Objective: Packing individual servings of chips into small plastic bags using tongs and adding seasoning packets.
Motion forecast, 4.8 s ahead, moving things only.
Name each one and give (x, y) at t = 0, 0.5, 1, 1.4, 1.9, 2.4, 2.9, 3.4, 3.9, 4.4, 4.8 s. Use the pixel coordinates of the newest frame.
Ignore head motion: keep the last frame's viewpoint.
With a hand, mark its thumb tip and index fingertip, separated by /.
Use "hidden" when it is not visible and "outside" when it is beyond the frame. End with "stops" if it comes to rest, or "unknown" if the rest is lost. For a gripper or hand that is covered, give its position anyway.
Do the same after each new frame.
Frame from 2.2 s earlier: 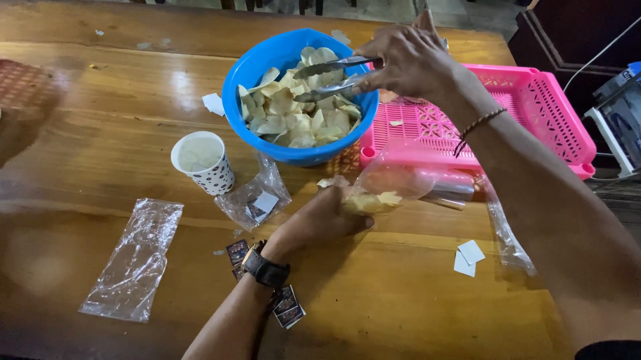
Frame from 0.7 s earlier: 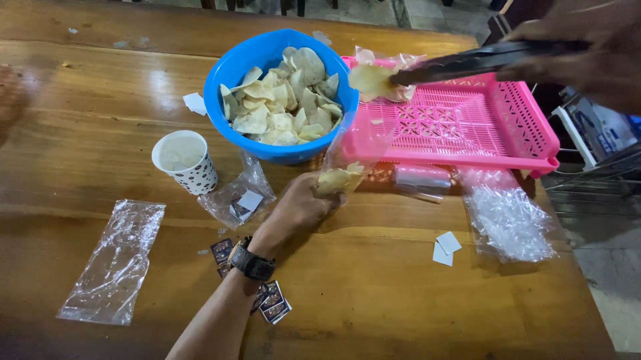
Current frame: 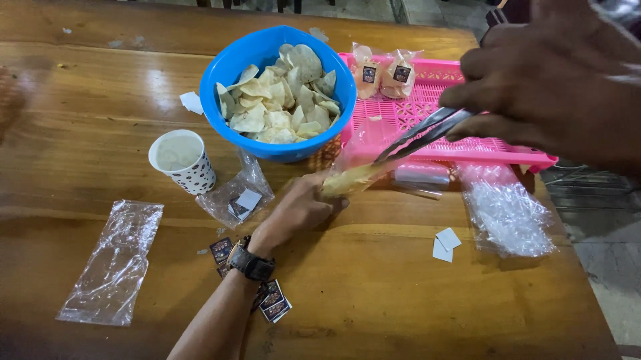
metal tongs: (446, 122) (468, 63) (403, 146) (417, 63) (308, 86) (314, 95) stops
small clear bag of chips: (356, 172) (350, 178) (353, 176) (357, 179) (360, 188) (362, 190) (388, 205) (386, 209) (388, 205) (395, 205) (407, 219)
left hand: (348, 202)/(350, 192) (350, 208)/(345, 195) (355, 203)/(358, 194) (360, 211)/(359, 194) (363, 216)/(363, 203) (367, 219)/(361, 215) (388, 234)/(387, 224) (393, 236)/(371, 242) (399, 240)/(386, 239) (400, 230)/(400, 192) (397, 214)/(392, 212)
right hand: (452, 138)/(457, 113) (404, 142)/(389, 155) (427, 136)/(407, 118) (401, 108)/(416, 34) (299, 121)/(322, 58) (379, 99)/(372, 78) (440, 196)/(435, 201) (406, 196)/(410, 195) (413, 207)/(422, 182) (427, 203)/(420, 206) (432, 201)/(420, 199)

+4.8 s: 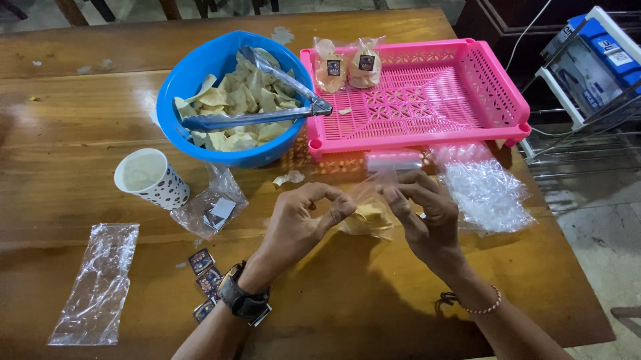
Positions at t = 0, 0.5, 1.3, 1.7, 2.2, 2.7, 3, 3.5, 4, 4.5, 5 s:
small clear bag of chips: (368, 210) (371, 211) (374, 225) (365, 224) (361, 233) (353, 241) (354, 246) (352, 233) (347, 223) (353, 223) (352, 233)
left hand: (356, 207)/(352, 205) (361, 207)/(359, 221) (359, 216)/(345, 239) (359, 216)/(345, 209) (364, 250)/(350, 228) (345, 249)/(345, 184) (348, 254)/(349, 205) (347, 242)/(343, 197) (357, 279)/(363, 231) (376, 302)/(372, 251) (282, 342)/(274, 318)
right hand: (390, 190)/(380, 189) (398, 201)/(391, 223) (358, 260)/(368, 225) (374, 242)/(370, 221) (375, 235)/(381, 246) (364, 236)/(358, 222) (360, 236)/(359, 197) (366, 236)/(363, 212) (367, 239)/(365, 213) (371, 237)/(374, 203) (378, 231)/(379, 208)

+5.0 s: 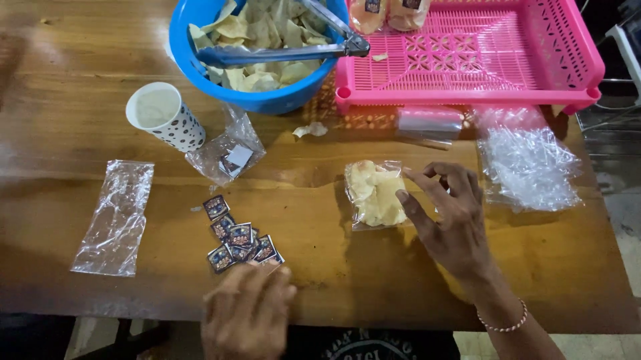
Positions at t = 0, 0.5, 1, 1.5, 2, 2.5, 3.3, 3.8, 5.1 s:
small dark label sticker: (239, 235) (239, 235) (239, 235) (239, 235) (239, 235) (249, 232) (284, 211) (371, 206) (370, 190)
left hand: (291, 297)/(284, 272) (248, 251)/(237, 224) (244, 247)/(243, 223) (246, 246)/(246, 209) (247, 245)/(248, 210) (246, 245)/(244, 206) (248, 243)/(248, 209) (358, 214)/(359, 192) (364, 197)/(368, 202)
right hand: (403, 195)/(408, 171) (400, 199)/(405, 175) (399, 198)/(405, 173) (397, 202)/(405, 175) (293, 232)/(292, 209) (263, 229)/(263, 219) (304, 210)/(303, 210) (380, 204)/(378, 204) (372, 194)/(371, 180)

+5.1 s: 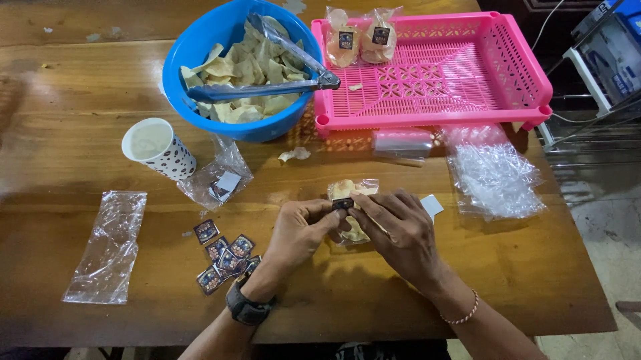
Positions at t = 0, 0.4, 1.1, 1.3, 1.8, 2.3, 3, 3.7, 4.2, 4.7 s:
small dark label sticker: (343, 204) (343, 203) (344, 208) (344, 210) (347, 209) (346, 207) (385, 291) (448, 193) (366, 206) (360, 206)
left hand: (347, 213)/(351, 218) (348, 212)/(351, 216) (343, 218)/(350, 212) (344, 217)/(349, 212) (348, 219)/(353, 212) (355, 213)/(362, 222) (388, 230)/(379, 247) (435, 220)/(432, 227) (356, 177)/(339, 159) (359, 195)/(351, 179)
right hand: (353, 210)/(351, 197) (353, 211)/(351, 197) (354, 212)/(358, 202) (353, 213)/(357, 202) (355, 211)/(353, 201) (358, 210)/(357, 208) (426, 312)/(413, 288) (460, 195)/(461, 198) (373, 206)/(377, 210) (362, 210)/(371, 211)

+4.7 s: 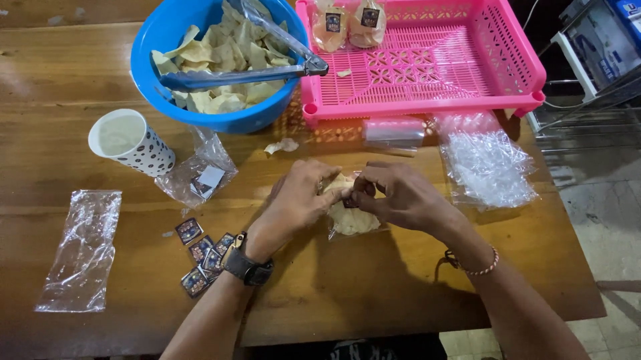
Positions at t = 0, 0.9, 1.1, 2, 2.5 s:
small clear bag of chips: (352, 207) (347, 208) (350, 209) (373, 175) (408, 4)
small dark label sticker: (352, 200) (348, 201) (350, 205) (382, 181) (414, 10)
left hand: (350, 189)/(342, 171) (343, 209)/(340, 169) (337, 212)/(340, 159) (348, 213)/(336, 142) (347, 225)/(340, 174)
right hand: (354, 205)/(363, 205) (358, 203)/(359, 177) (357, 196)/(371, 155) (398, 179)/(394, 172) (417, 9)/(428, 7)

